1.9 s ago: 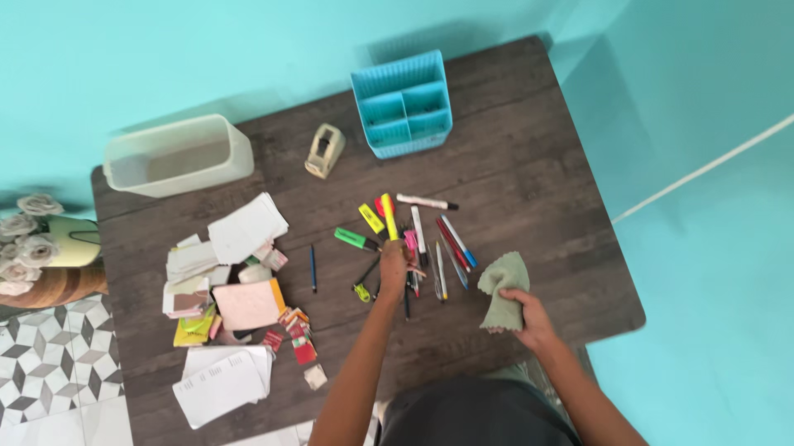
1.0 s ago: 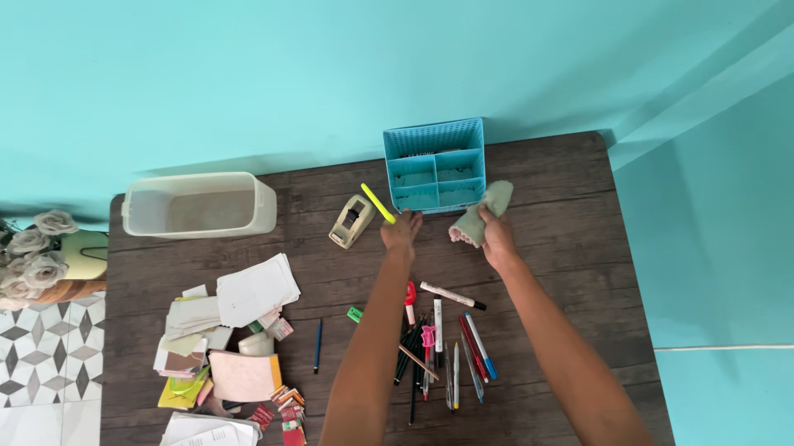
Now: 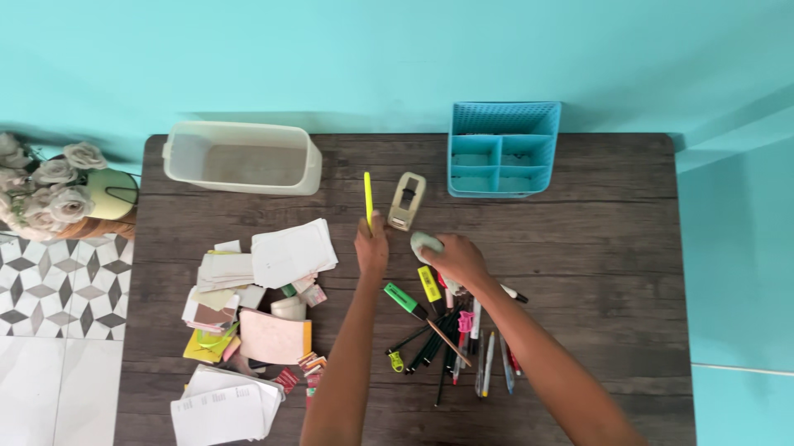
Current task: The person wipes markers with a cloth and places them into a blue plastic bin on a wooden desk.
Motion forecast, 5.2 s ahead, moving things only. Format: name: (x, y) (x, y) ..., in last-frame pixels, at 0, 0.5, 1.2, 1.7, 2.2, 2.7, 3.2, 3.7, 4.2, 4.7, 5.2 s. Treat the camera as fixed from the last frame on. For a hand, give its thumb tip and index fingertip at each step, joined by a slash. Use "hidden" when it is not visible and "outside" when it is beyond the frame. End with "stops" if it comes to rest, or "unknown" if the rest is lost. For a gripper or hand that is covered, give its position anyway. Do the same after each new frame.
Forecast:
slim yellow highlighter: (368, 202) (384, 217) (401, 175) (396, 188) (444, 287) (490, 362) (479, 412) (463, 445) (452, 438) outside outside
pale green cloth: (428, 248) (414, 246) (420, 207) (423, 221) (516, 353) (488, 441) outside outside outside outside outside
beige tape dispenser: (406, 201) (406, 201) (415, 154) stops
left hand: (377, 215)/(377, 225) (390, 228)/(378, 219) (408, 184)/(403, 182) (403, 208)/(387, 200) (441, 322)/(433, 321) (468, 422)/(475, 406) outside outside outside outside outside
right hand: (421, 252)/(427, 247) (407, 249)/(413, 228) (411, 205)/(420, 187) (420, 215)/(428, 204) (524, 353)/(516, 339) outside/(486, 433) outside (500, 439)/(491, 425) outside outside/(528, 443) outside

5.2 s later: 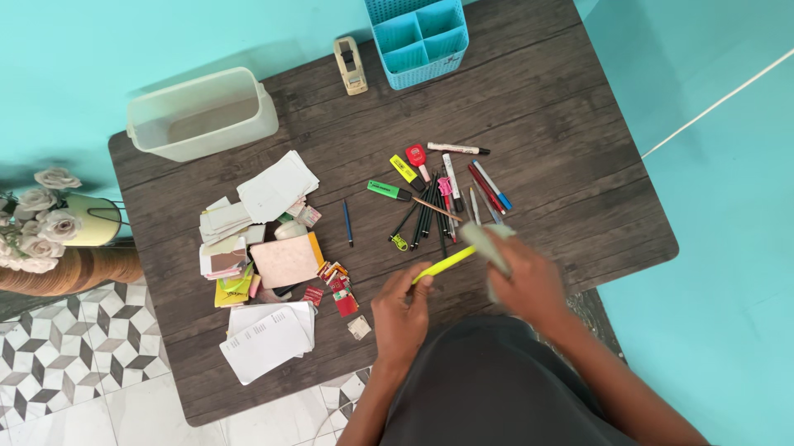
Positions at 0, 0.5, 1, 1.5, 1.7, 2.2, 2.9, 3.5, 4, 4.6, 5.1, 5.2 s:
slim yellow highlighter: (447, 263) (448, 267) (443, 263) (412, 250) (447, 238) (444, 266) (459, 234) (455, 253) (442, 293) (444, 269) (448, 271) (468, 245)
pale green cloth: (488, 249) (478, 258) (490, 267) (490, 269) (465, 268) (480, 262) (456, 267) (497, 263) (471, 264) (491, 256) (481, 272) (458, 277)
left hand: (428, 277)/(427, 263) (427, 275)/(437, 271) (421, 266)/(429, 260) (428, 266)/(436, 254) (445, 281)/(446, 267) (439, 286)/(437, 267) (430, 277)/(431, 275) (440, 283)/(438, 258) (434, 288)/(457, 296) (426, 286)/(450, 291) (435, 287)/(455, 288) (440, 288)/(454, 288)
right hand: (492, 264)/(484, 226) (478, 280)/(472, 239) (479, 268)/(480, 246) (483, 269)/(480, 243) (477, 290)/(459, 248) (487, 275)/(468, 238) (470, 283)/(446, 248) (497, 249)/(479, 258) (481, 280)/(459, 242) (489, 252)/(481, 243) (486, 282)/(474, 258) (478, 295)/(452, 259)

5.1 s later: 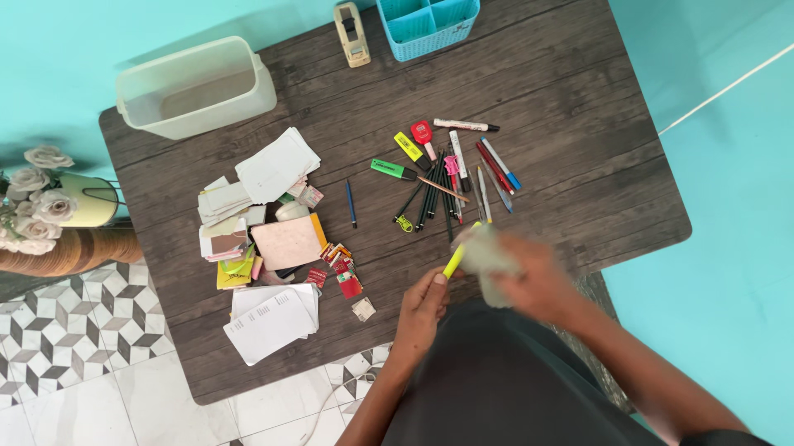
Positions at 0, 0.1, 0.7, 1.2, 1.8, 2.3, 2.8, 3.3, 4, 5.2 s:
slim yellow highlighter: (455, 259) (477, 232) (468, 217) (488, 126) outside outside outside stops
pale green cloth: (489, 260) (466, 264) (547, 214) (555, 222) (555, 222) (555, 222) (555, 222) (547, 212) (535, 250) (542, 236)
left hand: (441, 276)/(462, 276) (447, 276)/(461, 276) (467, 236)/(475, 227) (482, 146)/(479, 136) (461, 14)/(445, 5) (466, 6)/outside (454, 134)/(446, 113) (442, 226)/(442, 208) (462, 209)/(463, 193) (499, 178)/(499, 174)
right hand: (496, 272)/(483, 246) (486, 285)/(461, 247) (540, 213)/(562, 186) (513, 99)/(509, 97) outside outside (566, 141)/(570, 123) (540, 224)/(552, 198) (541, 240)/(527, 240) (554, 220)/(537, 225)

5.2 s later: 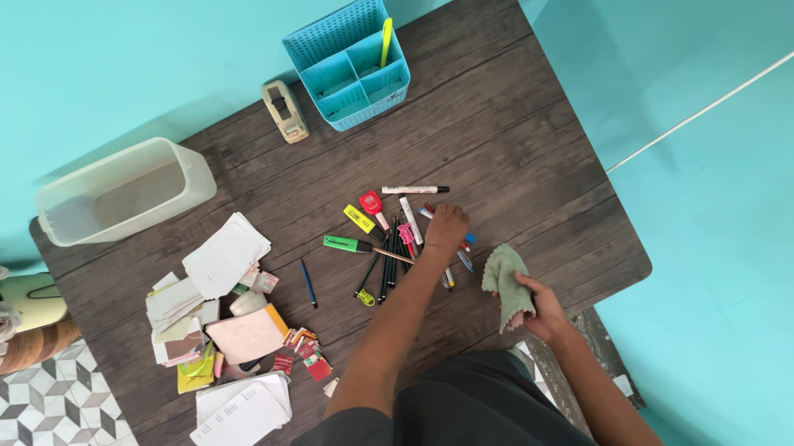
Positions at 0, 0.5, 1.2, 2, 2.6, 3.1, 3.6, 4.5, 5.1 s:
pale green cloth: (509, 285) (483, 284) (444, 322) (403, 393) (411, 354) (433, 374) (425, 340) (413, 387) (464, 327)
white marker with blue cap: (452, 224) (441, 281) (403, 366) (386, 341) (397, 348) (395, 357) (399, 363) (376, 335) (421, 365)
left hand: (460, 226)/(459, 221) (445, 277)/(444, 261) (379, 349)/(408, 328) (379, 342)/(389, 309) (363, 341)/(402, 323) (385, 355)/(399, 329) (383, 350)/(408, 336) (376, 339)/(390, 318) (425, 377)/(430, 356)
right hand: (516, 273)/(501, 276) (483, 296)/(484, 267) (454, 359)/(433, 322) (422, 431)/(382, 406) (428, 397)/(390, 368) (439, 403)/(417, 374) (436, 381)/(402, 353) (428, 416)/(390, 397) (460, 337)/(447, 329)

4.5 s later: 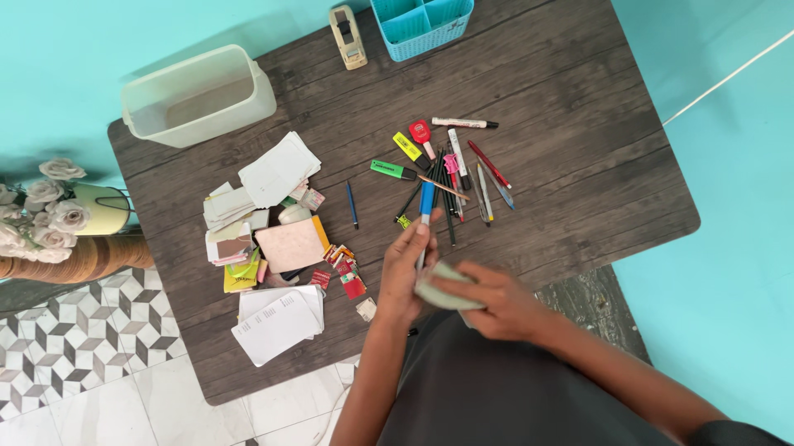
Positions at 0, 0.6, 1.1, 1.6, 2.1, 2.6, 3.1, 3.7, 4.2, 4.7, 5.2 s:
pale green cloth: (449, 290) (501, 252) (479, 248) (466, 259) (542, 201) (550, 215) (550, 215) (550, 215) (550, 215) (541, 192) (530, 229)
white marker with blue cap: (424, 224) (468, 249) (456, 231) (428, 204) (451, 174) (481, 63) outside outside outside stops
left hand: (424, 227)/(438, 213) (470, 258)/(474, 247) (453, 246)/(462, 236) (423, 204)/(428, 191) (450, 176)/(453, 167) (477, 86)/(473, 73) (459, 4)/outside (463, 6)/outside (460, 196)/(453, 175) (447, 252)/(440, 233) (407, 222)/(396, 211)
right hand: (466, 301)/(434, 272) (502, 244)/(489, 239) (490, 263)/(473, 230) (483, 273)/(458, 247) (533, 210)/(548, 172) (489, 48)/(490, 41) outside outside (540, 161)/(553, 136) (532, 213)/(544, 182) (527, 221)/(527, 211)

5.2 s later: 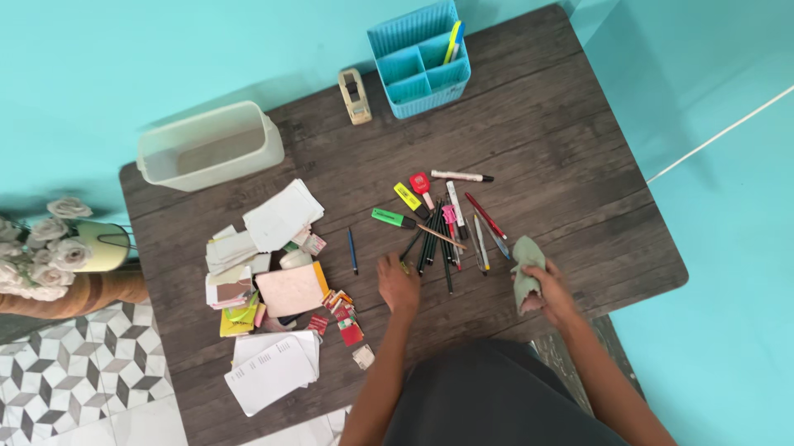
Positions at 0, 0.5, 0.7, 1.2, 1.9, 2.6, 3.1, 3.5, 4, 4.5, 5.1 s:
pale green cloth: (527, 273) (525, 272) (520, 268) (516, 262) (495, 276) (501, 254) (525, 263) (469, 297) (489, 304) (481, 294) (468, 293)
grey pen with yellow tip: (481, 243) (481, 243) (481, 243) (470, 238) (467, 269) (467, 264) (470, 270) (480, 267) (479, 278) (455, 302) (446, 280)
left hand: (410, 264)/(399, 254) (465, 243)/(460, 251) (472, 241)/(464, 253) (480, 265)/(466, 259) (458, 277)/(457, 276) (438, 295)/(451, 288) (439, 294)/(456, 298) (441, 297)/(452, 310) (449, 299)/(465, 312) (435, 291)/(434, 296) (443, 296)/(448, 286)
right hand: (525, 267)/(525, 256) (522, 265)/(525, 252) (517, 263)/(524, 249) (514, 261)/(517, 246) (495, 281)/(497, 253) (498, 258)/(494, 248) (521, 260)/(506, 248) (484, 312)/(458, 287) (483, 300)/(470, 286) (480, 317)/(481, 299) (477, 311)/(457, 281)

